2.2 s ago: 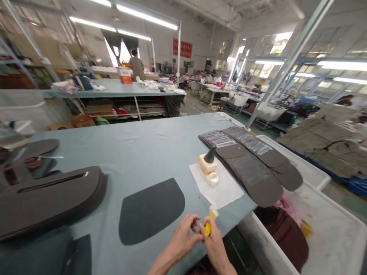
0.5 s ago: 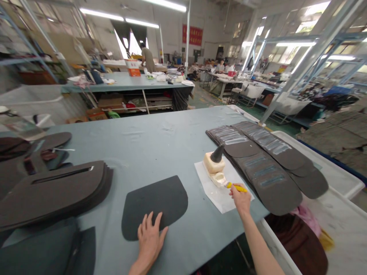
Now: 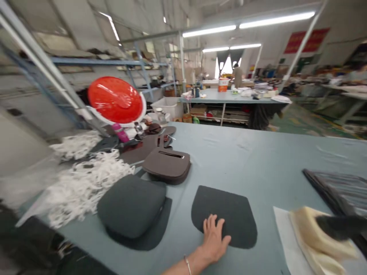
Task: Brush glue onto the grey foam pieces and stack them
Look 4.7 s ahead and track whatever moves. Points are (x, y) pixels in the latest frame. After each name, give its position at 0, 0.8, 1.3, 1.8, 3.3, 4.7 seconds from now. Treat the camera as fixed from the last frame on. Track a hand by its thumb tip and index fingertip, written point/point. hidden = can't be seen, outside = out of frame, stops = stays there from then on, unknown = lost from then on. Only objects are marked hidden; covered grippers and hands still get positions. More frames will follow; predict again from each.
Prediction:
yellow glue brush: (238, 223) (141, 152) (155, 143) (180, 160) (159, 173) (179, 152)
left hand: (227, 237)/(223, 220) (147, 169)/(150, 164) (146, 169)/(150, 164) (148, 168)/(152, 165) (144, 158)/(148, 158) (152, 162)/(155, 160)

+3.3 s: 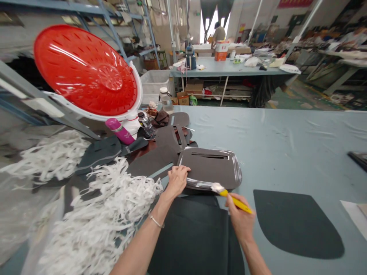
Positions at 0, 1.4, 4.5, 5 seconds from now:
yellow glue brush: (232, 199) (241, 159) outside outside
grey slotted foam piece: (209, 168) (209, 168) hidden (328, 250)
left hand: (187, 172)/(191, 171) (204, 179)/(204, 174) unknown
right hand: (229, 197)/(229, 195) (237, 156)/(237, 157) outside outside

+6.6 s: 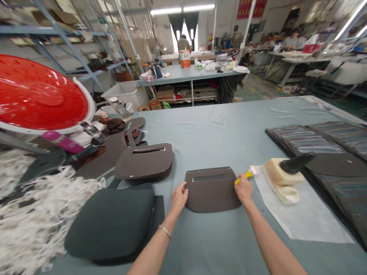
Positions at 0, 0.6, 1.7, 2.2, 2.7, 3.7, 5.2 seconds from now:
yellow glue brush: (245, 176) (246, 176) (244, 176) (245, 176) (247, 174) (185, 198) (252, 190)
grey slotted foam piece: (212, 189) (212, 190) (212, 189) (211, 190) (214, 189) (209, 172) (209, 172)
dark green fabric piece: (111, 219) (111, 219) (111, 219) (111, 219) (111, 219) (150, 230) (215, 207)
left hand: (186, 190)/(186, 183) (187, 190)/(187, 184) (187, 191)/(186, 184) (186, 190)/(186, 184) (186, 191)/(185, 183) (134, 214)/(126, 215) (188, 200)/(187, 194)
right hand: (239, 181)/(239, 178) (240, 181)/(240, 179) (240, 182)/(239, 179) (240, 182)/(239, 179) (240, 182)/(239, 179) (177, 209)/(179, 208) (244, 198)/(244, 194)

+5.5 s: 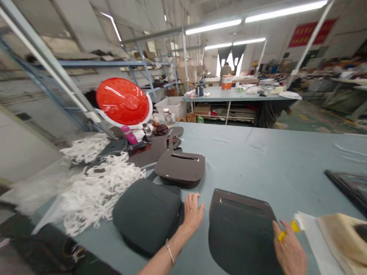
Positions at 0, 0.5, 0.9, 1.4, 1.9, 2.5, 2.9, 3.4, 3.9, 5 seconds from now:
yellow glue brush: (290, 228) (204, 164) (194, 161) (151, 155) (182, 149) (189, 181) (149, 171) (168, 159) (185, 155) (191, 163)
grey slotted foam piece: (181, 167) (181, 167) (181, 167) (181, 167) (181, 167) (181, 167) (181, 167) (181, 167) (181, 167) (172, 164)
left hand: (201, 204)/(200, 198) (162, 173)/(161, 165) (150, 166)/(150, 162) (165, 180)/(167, 172) (163, 179)/(167, 171) (164, 177)/(167, 171) (154, 159)/(158, 161) (157, 164)/(161, 162) (159, 165)/(161, 161) (184, 158)/(186, 160)
right hand: (275, 228)/(278, 223) (198, 163)/(203, 163) (187, 161)/(194, 160) (149, 153)/(152, 154) (179, 148)/(182, 150) (189, 176)/(190, 180) (148, 170)/(149, 171) (166, 158)/(169, 159) (182, 153)/(184, 155) (186, 162)/(187, 160)

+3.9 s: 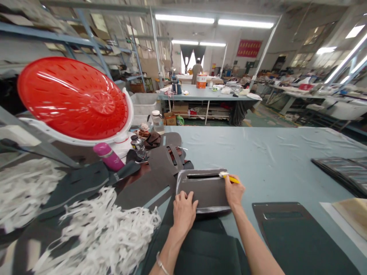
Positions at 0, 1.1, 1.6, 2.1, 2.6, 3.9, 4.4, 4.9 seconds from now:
yellow glue brush: (230, 178) (250, 190) (240, 195) (254, 204) (358, 261) (358, 243) (360, 243) (357, 241)
grey slotted foam piece: (204, 191) (204, 189) (218, 187) (226, 236) outside outside outside outside
left hand: (195, 201)/(193, 194) (231, 182)/(226, 183) (216, 185)/(217, 185) (222, 225)/(225, 203) (276, 259)/(271, 257) (293, 263)/(285, 251) stops
right hand: (226, 177)/(225, 177) (244, 191)/(239, 185) (236, 195)/(232, 191) (250, 200)/(245, 198) (332, 256)/(336, 254) (350, 247)/(345, 241) stops

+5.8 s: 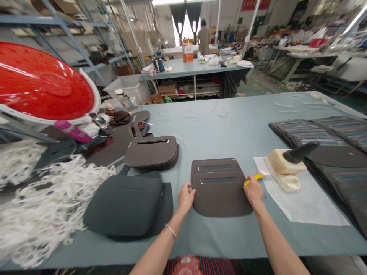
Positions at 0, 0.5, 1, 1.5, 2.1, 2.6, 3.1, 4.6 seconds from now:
yellow glue brush: (255, 178) (255, 179) (256, 177) (257, 178) (187, 192) (254, 198) (263, 199) (244, 157)
grey slotted foam piece: (222, 193) (221, 193) (222, 195) (207, 195) stops
dark green fabric piece: (124, 204) (124, 204) (124, 204) (124, 204) (171, 209) (219, 209) (225, 212) (216, 183)
left hand: (194, 190)/(191, 186) (194, 191)/(191, 187) (194, 191)/(194, 190) (176, 189)/(175, 184) (170, 194)/(171, 195) (202, 224)/(205, 209) (209, 229)/(214, 216) (195, 168)/(191, 161)
right hand: (248, 182)/(248, 180) (248, 183)/(248, 180) (248, 182)/(248, 180) (247, 181)/(249, 180) (178, 200)/(183, 196) (242, 203)/(245, 203) (256, 205)/(252, 202) (237, 165)/(236, 161)

